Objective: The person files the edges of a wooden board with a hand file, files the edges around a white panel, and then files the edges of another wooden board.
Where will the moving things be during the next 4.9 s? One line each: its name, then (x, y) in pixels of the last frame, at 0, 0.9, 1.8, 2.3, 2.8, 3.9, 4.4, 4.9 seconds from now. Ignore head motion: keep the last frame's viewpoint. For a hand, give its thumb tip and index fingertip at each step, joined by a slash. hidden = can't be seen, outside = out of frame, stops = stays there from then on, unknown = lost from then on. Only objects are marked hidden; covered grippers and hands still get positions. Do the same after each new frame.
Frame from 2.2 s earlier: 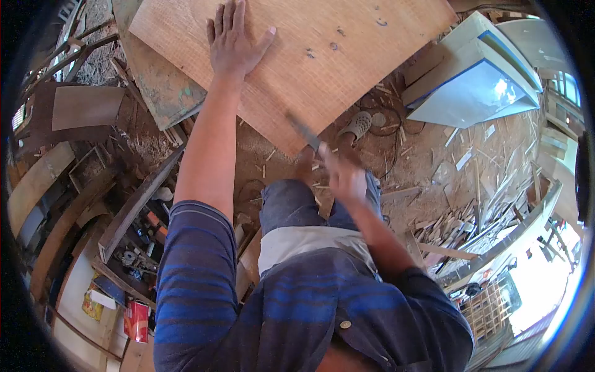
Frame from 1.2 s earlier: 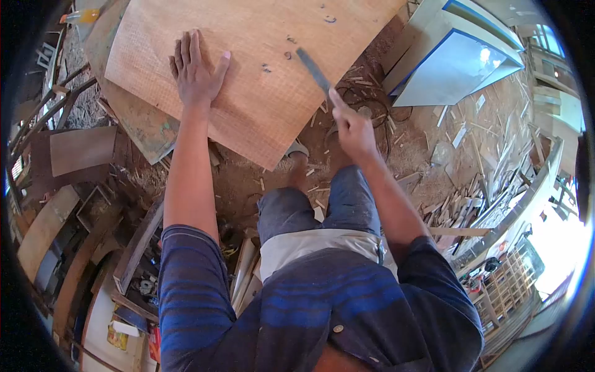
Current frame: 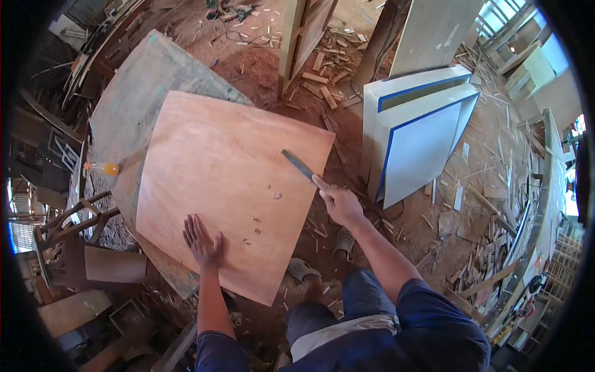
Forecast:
metal hand file: (310, 174) (325, 197) (331, 186) (311, 168) (333, 170) (333, 156) (316, 132) (331, 156)
left hand: (220, 232)/(193, 216) (259, 170)/(238, 152) (285, 151)/(268, 118) (285, 150)/(268, 119) unknown
right hand: (324, 200)/(315, 182) (348, 208)/(331, 196) (352, 189)/(338, 183) (337, 171)/(321, 166) (355, 170)/(340, 167) (356, 157)/(340, 154) (340, 134)/(325, 131) (352, 160)/(337, 152)

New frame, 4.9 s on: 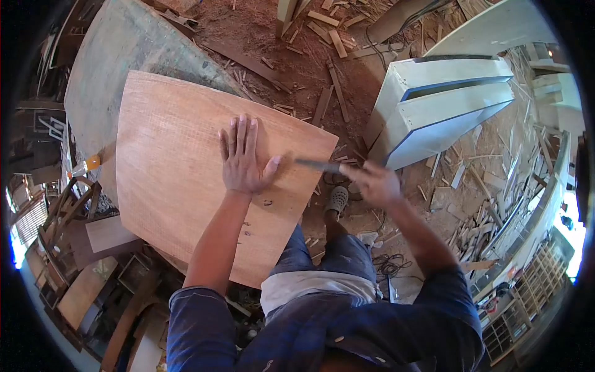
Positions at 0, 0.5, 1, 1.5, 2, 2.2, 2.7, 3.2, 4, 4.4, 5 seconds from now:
plywood board with blue edge: (210, 172) (210, 172) (210, 172) (210, 172) (210, 172) (210, 172) (210, 172) (208, 176) (198, 210) (175, 228) (88, 244)
metal hand file: (333, 168) (323, 134) (321, 156) (383, 181) (404, 212) (405, 218) (375, 229) (340, 154) (330, 275) outside hidden
left hand: (279, 157)/(252, 120) (279, 157)/(252, 121) (277, 155)/(252, 120) (283, 156)/(250, 119) (386, 231)/(394, 201) (341, 184)/(328, 160) (266, 294)/(244, 294) (233, 272)/(248, 266) (233, 322)/(243, 313) (243, 366)/(260, 357) (104, 368)/(108, 360)
right hand: (357, 177)/(341, 167) (341, 155)/(330, 143) (340, 164)/(330, 153) (386, 197)/(389, 183) (407, 230)/(410, 217) (407, 237)/(411, 225) (384, 244)/(384, 231) (328, 173)/(337, 164) (304, 289)/(303, 275) outside outside

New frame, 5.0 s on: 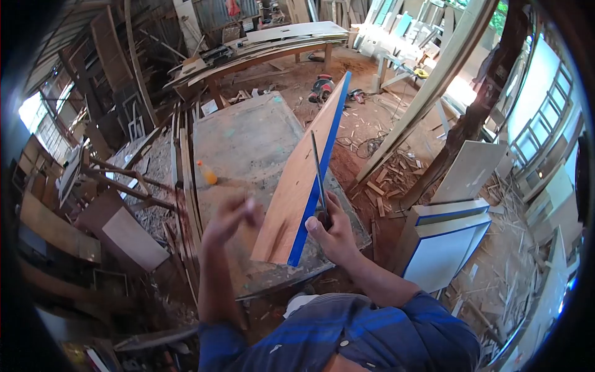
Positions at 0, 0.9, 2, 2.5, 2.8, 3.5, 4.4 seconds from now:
plywood board with blue edge: (299, 181) (287, 161) (305, 237) (307, 238) (308, 241) (310, 236) (312, 232)
metal hand file: (322, 191) (304, 234) (410, 158) (377, 207) (369, 212) (367, 209) (382, 220)
left hand: (252, 207)/(258, 212) (321, 97)/(313, 110) (285, 125)/(265, 149) (295, 160)/(286, 168) (295, 170)/(289, 173) (265, 227)/(251, 217) (319, 253)/(298, 242)
right hand: (303, 221)/(313, 188) (269, 263)/(295, 213) (411, 166)/(407, 176) (368, 214)/(377, 222) (361, 217)/(367, 220) (361, 214)/(368, 217) (380, 223)/(386, 226)

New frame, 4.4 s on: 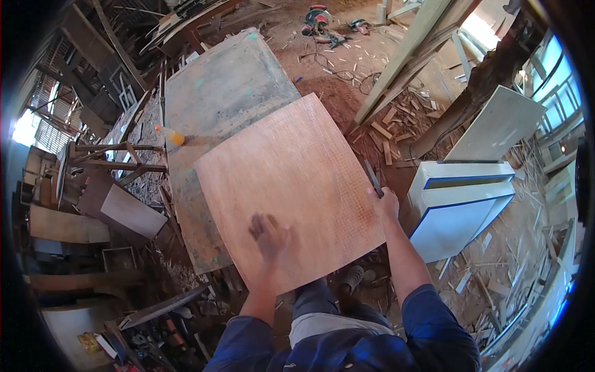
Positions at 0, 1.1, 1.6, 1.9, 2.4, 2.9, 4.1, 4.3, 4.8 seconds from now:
plywood board with blue edge: (288, 193) (305, 200) (305, 200) (305, 200) (305, 200) (305, 200) (286, 200) (280, 200) (260, 163)
metal hand file: (376, 184) (394, 246) (397, 245) (371, 248) (391, 236) (415, 223) (409, 229) (424, 226) (337, 260)
left hand: (286, 227)/(259, 214) (324, 209)/(308, 185) (325, 208)/(309, 183) unknown
right hand: (371, 189)/(381, 192) (395, 254)/(395, 254) (396, 251)/(396, 251) (373, 255)/(373, 257) (393, 242)/(393, 248) (414, 227)/(410, 231) (404, 217)/(401, 219) (428, 217)/(409, 215) (287, 193)/(305, 178)

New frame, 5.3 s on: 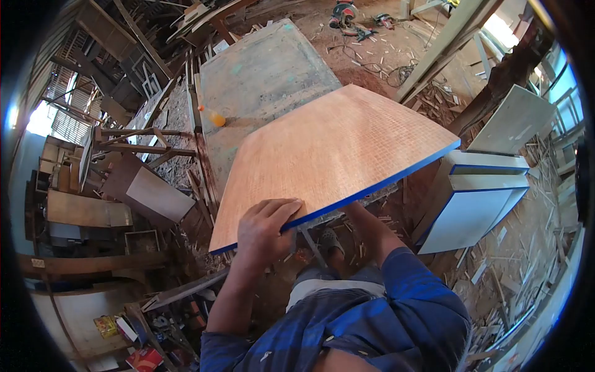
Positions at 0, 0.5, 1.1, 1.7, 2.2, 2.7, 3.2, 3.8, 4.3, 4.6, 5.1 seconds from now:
plywood board with blue edge: (321, 153) (324, 179) (324, 153) stops
metal hand file: (314, 249) (404, 269) (411, 269) (460, 252) (470, 234) (473, 255) (476, 241) (471, 253) (450, 265) (401, 277) (367, 272)
glossy white panel with blue edge: (463, 219) (463, 219) (463, 219) (463, 219) (463, 219) (468, 215) (472, 222) (479, 249) (494, 254) (497, 247) (535, 188)
left hand: (289, 226)/(298, 204) (322, 253)/(332, 228) (319, 227)/(324, 204) (416, 248)/(419, 240) (472, 227)/(470, 233) (476, 250)/(472, 254) (480, 234)/(476, 237) (477, 258)/(471, 254) (459, 272)/(454, 265) (415, 272)/(409, 272) (386, 268)/(383, 259)
right hand: (332, 193)/(329, 186) (404, 276)/(406, 274) (409, 276)/(414, 276) (459, 255)/(458, 261) (490, 231)/(492, 221) (491, 198)/(490, 188) (497, 213)/(497, 200) (494, 249)/(493, 245) (514, 259)/(515, 255) (542, 280)/(546, 272) unknown

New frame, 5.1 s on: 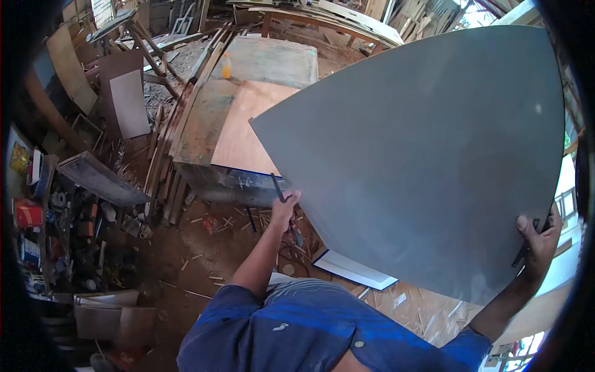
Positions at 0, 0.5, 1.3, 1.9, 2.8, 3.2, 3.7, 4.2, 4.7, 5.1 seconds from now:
metal hand file: (282, 197) (201, 150) (213, 128) (214, 122) hidden hidden hidden (254, 91) (314, 153) (352, 176)
glossy white panel with blue edge: (428, 158) (331, 154) (276, 171) (273, 162) (273, 160) (273, 157) (269, 162) (272, 155) stops
left hand: (299, 194)/(298, 196) (223, 147)/(209, 151) (224, 134)/(211, 133) (225, 124)/(212, 127) (234, 105)/(225, 109) (248, 96)/(240, 97) (236, 95)/(229, 99) (262, 91)/(257, 101) (321, 139)/(319, 147) (312, 143)/(306, 123)
right hand: (521, 218)/(530, 191) (439, 154)/(435, 150) (345, 152)/(345, 157) (337, 139)/(335, 145) (336, 154)/(334, 162) (332, 164)/(328, 171) (332, 161)/(327, 170) (331, 160)/(329, 170) (311, 164)/(309, 168) (350, 181)/(354, 179)

